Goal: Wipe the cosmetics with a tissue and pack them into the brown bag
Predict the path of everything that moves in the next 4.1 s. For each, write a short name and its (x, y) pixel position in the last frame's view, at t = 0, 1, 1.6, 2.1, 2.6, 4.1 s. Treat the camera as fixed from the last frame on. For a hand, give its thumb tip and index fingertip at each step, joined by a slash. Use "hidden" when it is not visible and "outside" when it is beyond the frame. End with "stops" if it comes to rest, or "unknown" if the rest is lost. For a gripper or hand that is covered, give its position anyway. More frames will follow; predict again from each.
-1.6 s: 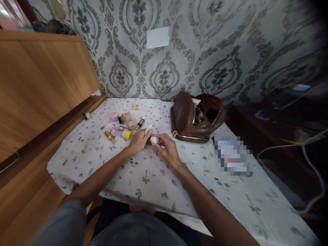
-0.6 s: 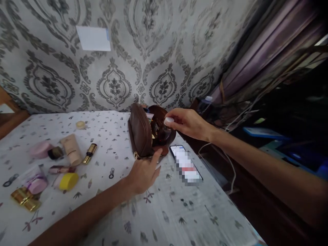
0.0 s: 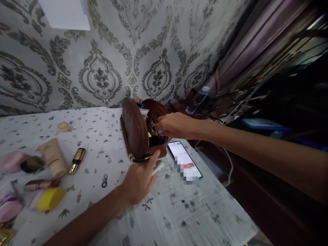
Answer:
white tissue: (158, 167) (157, 167) (158, 166) (156, 169) (102, 193) outside
left hand: (155, 171)/(159, 150) (154, 169)/(159, 150) (156, 168)/(161, 149) (156, 169)/(158, 147) (100, 199)/(109, 186) outside
right hand: (163, 133)/(160, 136) (161, 143)/(162, 138) (162, 139)/(165, 142) (164, 141)/(164, 142) (138, 185)/(144, 188) outside/(74, 240)

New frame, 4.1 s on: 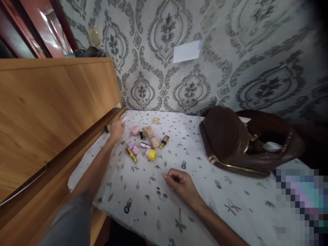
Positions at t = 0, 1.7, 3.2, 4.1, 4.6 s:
white tissue: (124, 119) (184, 166) (149, 155) (178, 187) (179, 174)
round jar with dark green lid: (108, 128) (182, 156) (169, 161) hidden hidden
pale pink bottle with yellow cap: (151, 154) (151, 154) (153, 154) (169, 159) (183, 164)
left hand: (124, 124)/(125, 119) (187, 150)/(183, 149) (154, 160)/(158, 152) (192, 168)/(195, 170) (189, 172)/(186, 156)
right hand: (162, 173)/(172, 185) (188, 163)/(188, 152) (169, 168)/(169, 154) (169, 181)/(167, 175) (192, 176)/(179, 163)

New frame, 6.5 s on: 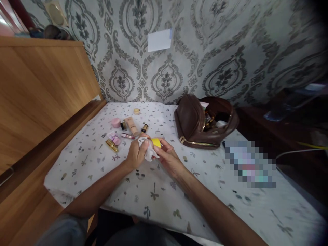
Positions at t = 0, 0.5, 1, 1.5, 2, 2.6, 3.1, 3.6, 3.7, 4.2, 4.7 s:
white tissue: (148, 150) (160, 150) (194, 150) (212, 150) (209, 155) hidden hidden hidden hidden hidden hidden
pale pink bottle with yellow cap: (155, 144) (169, 147) (211, 150) (261, 108) (236, 117) (220, 124) (211, 128) (208, 127) stops
left hand: (149, 139)/(152, 142) (163, 137)/(164, 139) (203, 131)/(204, 145) (208, 151)/(219, 138) (198, 156)/(214, 141) (200, 150)/(218, 137) (199, 153)/(214, 139) (198, 156)/(213, 140) stops
right hand: (154, 146)/(152, 142) (167, 155)/(167, 141) (215, 155)/(210, 140) (257, 116)/(268, 103) (233, 116)/(235, 121) (208, 128)/(206, 129) (220, 130)/(219, 133) (214, 134)/(216, 138) (212, 131)/(214, 136) (206, 128)/(208, 133) (215, 132)/(212, 134)

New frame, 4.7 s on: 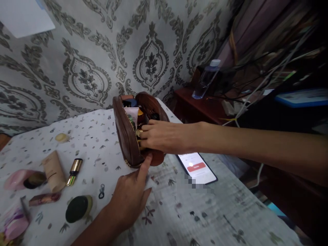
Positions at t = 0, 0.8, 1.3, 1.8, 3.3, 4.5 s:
white tissue: hidden (150, 185) (150, 187) (127, 244) outside outside
pink tube with pink cap: (16, 221) (16, 221) (16, 221) (16, 221) (6, 221) (12, 210)
left hand: (144, 186)/(150, 154) (142, 187)/(150, 154) (144, 188)/(150, 154) (129, 243)/(128, 209) (5, 236)/outside (0, 233)/(11, 205)
right hand: (148, 147)/(147, 150) (156, 143)/(151, 148) (166, 144)/(152, 144) (138, 195)/(124, 195) (86, 236)/outside outside/(56, 244)

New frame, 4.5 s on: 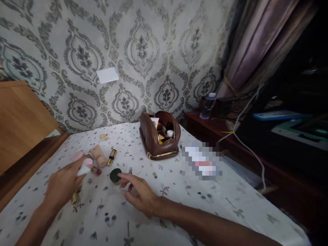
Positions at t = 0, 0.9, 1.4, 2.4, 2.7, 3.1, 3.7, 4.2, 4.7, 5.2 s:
white tissue: (83, 170) (131, 175) (131, 179) (138, 175) (168, 154) hidden hidden hidden hidden hidden
pink tube with pink cap: (88, 163) (140, 164) (141, 165) (148, 164) (185, 124) (174, 122) (169, 134) stops
left hand: (87, 169)/(89, 159) (134, 162)/(141, 163) (138, 174)/(139, 165) (134, 179)/(143, 156) (154, 157)/(166, 137) (155, 160)/(170, 146) (159, 158)/(170, 146) (158, 158)/(170, 147) (156, 159)/(169, 147) (153, 160)/(168, 146)
right hand: (124, 192)/(117, 176) (135, 167)/(132, 170) (138, 163)/(138, 165) (152, 155)/(152, 155) (189, 119)/(191, 117) (171, 120)/(174, 118) (165, 134)/(171, 133) stops

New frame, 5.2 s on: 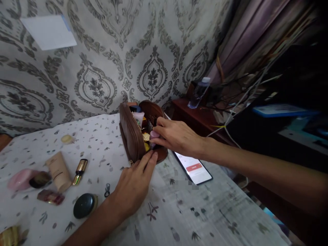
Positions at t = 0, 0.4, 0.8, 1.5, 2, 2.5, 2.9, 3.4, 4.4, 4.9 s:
white tissue: hidden hidden (101, 188) outside (42, 197) (25, 210) (14, 215) (82, 161) (106, 197) (92, 199)
black and gold dropper bottle: (80, 172) (80, 172) (80, 172) (80, 172) (80, 172) (80, 172) (80, 172) hidden hidden (113, 197)
pink lip gloss tube: (50, 197) (50, 197) (50, 197) (50, 197) (53, 197) (45, 205) stops
left hand: (136, 176)/(156, 153) (133, 180)/(156, 153) (99, 188)/(105, 163) (7, 213)/(20, 195) (46, 197)/(47, 190) (27, 207)/(37, 200) (17, 214)/(29, 199) (82, 170)/(88, 162) (109, 198)/(110, 177) (98, 195)/(104, 185)
right hand: (151, 138)/(157, 135) (158, 136)/(156, 138) (160, 163)/(161, 167) (115, 214)/(121, 223) (93, 242)/outside (90, 243)/outside (91, 241)/outside (95, 239)/outside (99, 238)/(110, 218) (106, 226)/(108, 218)

